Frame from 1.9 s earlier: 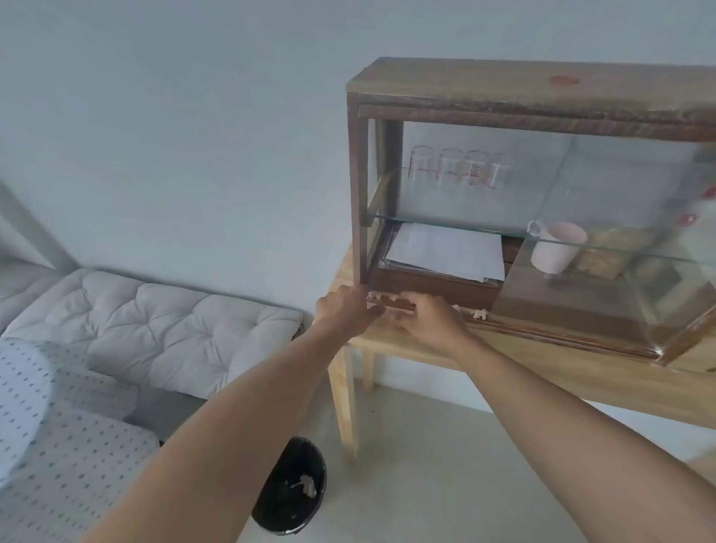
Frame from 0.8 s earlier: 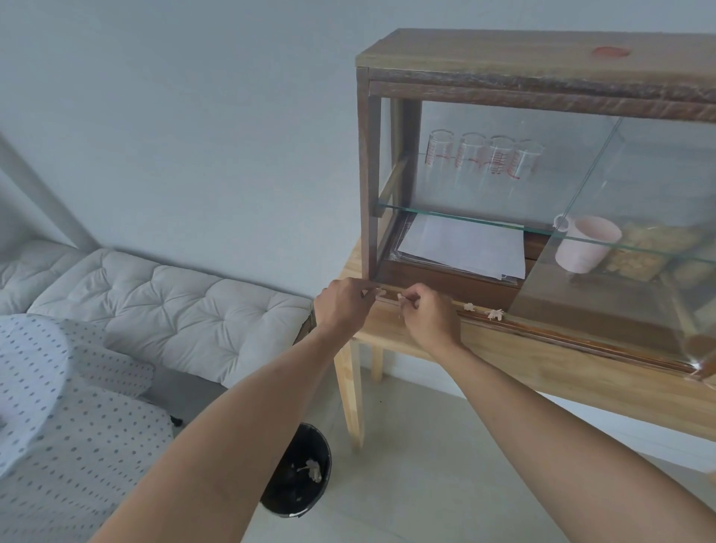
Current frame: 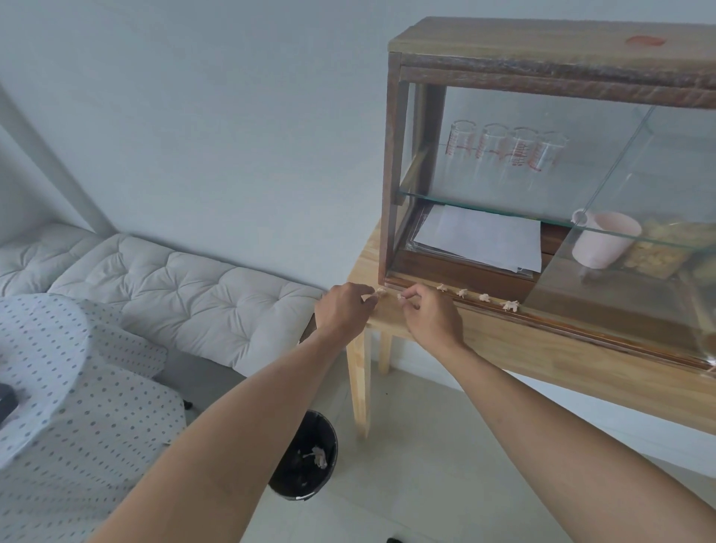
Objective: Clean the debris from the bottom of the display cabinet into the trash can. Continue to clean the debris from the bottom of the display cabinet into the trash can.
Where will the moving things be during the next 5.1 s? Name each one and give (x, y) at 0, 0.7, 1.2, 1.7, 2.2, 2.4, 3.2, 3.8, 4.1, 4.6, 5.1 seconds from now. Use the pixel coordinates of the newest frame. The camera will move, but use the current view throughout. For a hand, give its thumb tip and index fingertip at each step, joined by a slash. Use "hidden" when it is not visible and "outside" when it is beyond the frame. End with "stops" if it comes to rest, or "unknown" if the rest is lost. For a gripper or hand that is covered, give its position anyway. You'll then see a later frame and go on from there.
small crumpled paper scrap: (367, 297) (356, 297) (277, 329) (247, 389) hidden hidden hidden hidden hidden hidden hidden
small crumpled paper scrap: (401, 296) (386, 297) (310, 318) (282, 379) hidden hidden hidden hidden hidden hidden hidden
small crumpled paper scrap: (442, 288) (442, 288) (442, 288) (442, 288) (442, 288) (442, 288) (442, 288) (442, 288) (442, 288) (444, 289) (402, 293)
small crumpled paper scrap: (462, 292) (462, 292) (462, 292) (462, 292) (462, 292) (462, 292) (462, 292) (462, 292) (462, 292) (462, 295) (439, 301)
left hand: (373, 291)/(372, 287) (355, 289)/(352, 297) (276, 324)/(275, 330) (242, 389)/(244, 394) (237, 395)/(235, 382) (244, 380)/(238, 365) (354, 289)/(349, 269) (443, 290)/(445, 275) (440, 290)/(438, 287) (441, 287)/(440, 287) (410, 294)/(408, 294)
right hand: (402, 296)/(402, 302) (385, 297)/(388, 302) (311, 316)/(314, 322) (281, 377)/(287, 381) (283, 384)/(289, 378) (283, 370)/(291, 361) (390, 290)/(399, 283) (463, 289)/(472, 281) (461, 296)/(464, 287) (463, 292)/(463, 295) (438, 300)/(439, 303)

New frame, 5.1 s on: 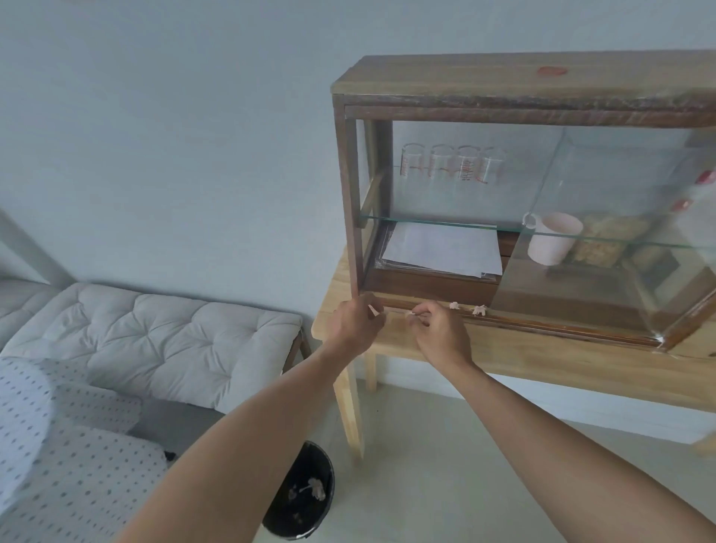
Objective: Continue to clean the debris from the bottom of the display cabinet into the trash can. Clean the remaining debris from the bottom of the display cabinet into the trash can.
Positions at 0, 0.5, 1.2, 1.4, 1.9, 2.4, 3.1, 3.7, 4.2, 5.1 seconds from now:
small crumpled paper scrap: (375, 311) (297, 347) (236, 420) (236, 454) hidden hidden hidden hidden hidden hidden
small crumpled paper scrap: (411, 315) (339, 342) (268, 418) (266, 435) hidden hidden hidden hidden hidden hidden
small crumpled paper scrap: (454, 306) (454, 306) (454, 306) (454, 306) (454, 306) (454, 306) (454, 306) (454, 306) (432, 306) (280, 354)
larger crumpled paper scrap: (480, 310) (480, 310) (480, 310) (480, 310) (480, 310) (480, 310) (480, 310) (480, 310) (476, 313) (313, 348)
left hand: (383, 311)/(381, 312) (304, 345)/(301, 346) (232, 426)/(233, 424) (228, 444)/(229, 434) (230, 425)/(231, 414) (276, 358)/(274, 347) (410, 316)/(407, 301) (459, 305)/(454, 297) (441, 306)/(440, 305) (278, 355)/(280, 354)
right hand: (409, 315)/(411, 317) (337, 341)/(340, 347) (265, 414)/(270, 419) (265, 429)/(268, 429) (271, 411)/(276, 405) (317, 351)/(322, 346) (453, 316)/(451, 311) (476, 309)/(479, 292) (477, 313)/(475, 313) (309, 348)/(312, 349)

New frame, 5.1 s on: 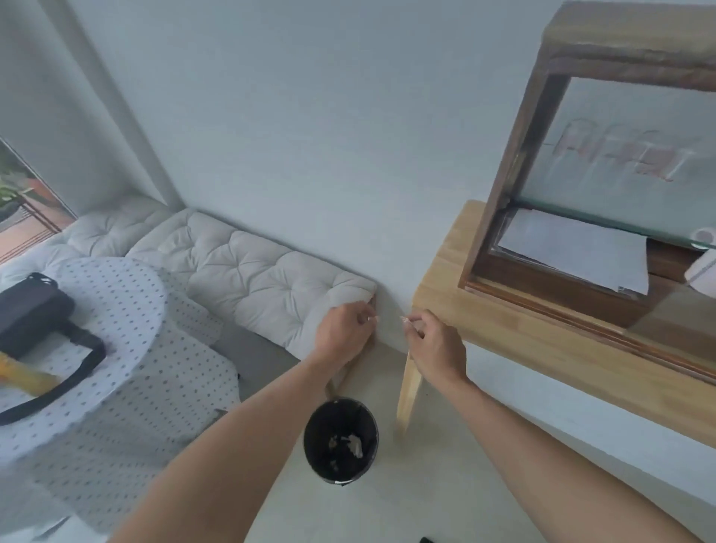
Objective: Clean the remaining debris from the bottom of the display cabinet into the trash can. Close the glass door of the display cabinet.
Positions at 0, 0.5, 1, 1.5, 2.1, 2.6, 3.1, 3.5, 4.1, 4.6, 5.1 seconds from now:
small crumpled paper scrap: (375, 318) (313, 356) hidden hidden hidden hidden hidden hidden hidden hidden hidden
larger crumpled paper scrap: (407, 320) (348, 359) hidden hidden hidden hidden hidden hidden hidden hidden hidden
sliding glass cabinet door: (688, 325) (688, 325) (688, 325) (688, 325) (688, 325) (688, 325) outside outside outside (681, 221) (650, 216)
left hand: (374, 318)/(375, 318) (320, 356)/(321, 354) (317, 361)/(315, 352) (359, 322)/(357, 312) (483, 293)/(481, 275) (491, 286)/(471, 257) (507, 276)/(479, 205) (517, 281)/(479, 205) (516, 285)/(479, 206) (513, 285)/(478, 205) (510, 285)/(478, 205)
right hand: (407, 320)/(408, 322) (345, 358)/(348, 359) (353, 364)/(358, 358) (402, 323)/(405, 319) (565, 318)/(570, 310) (676, 339)/(695, 319) outside outside (639, 278)/(694, 192) (574, 257)/(612, 171) (546, 245)/(580, 163)

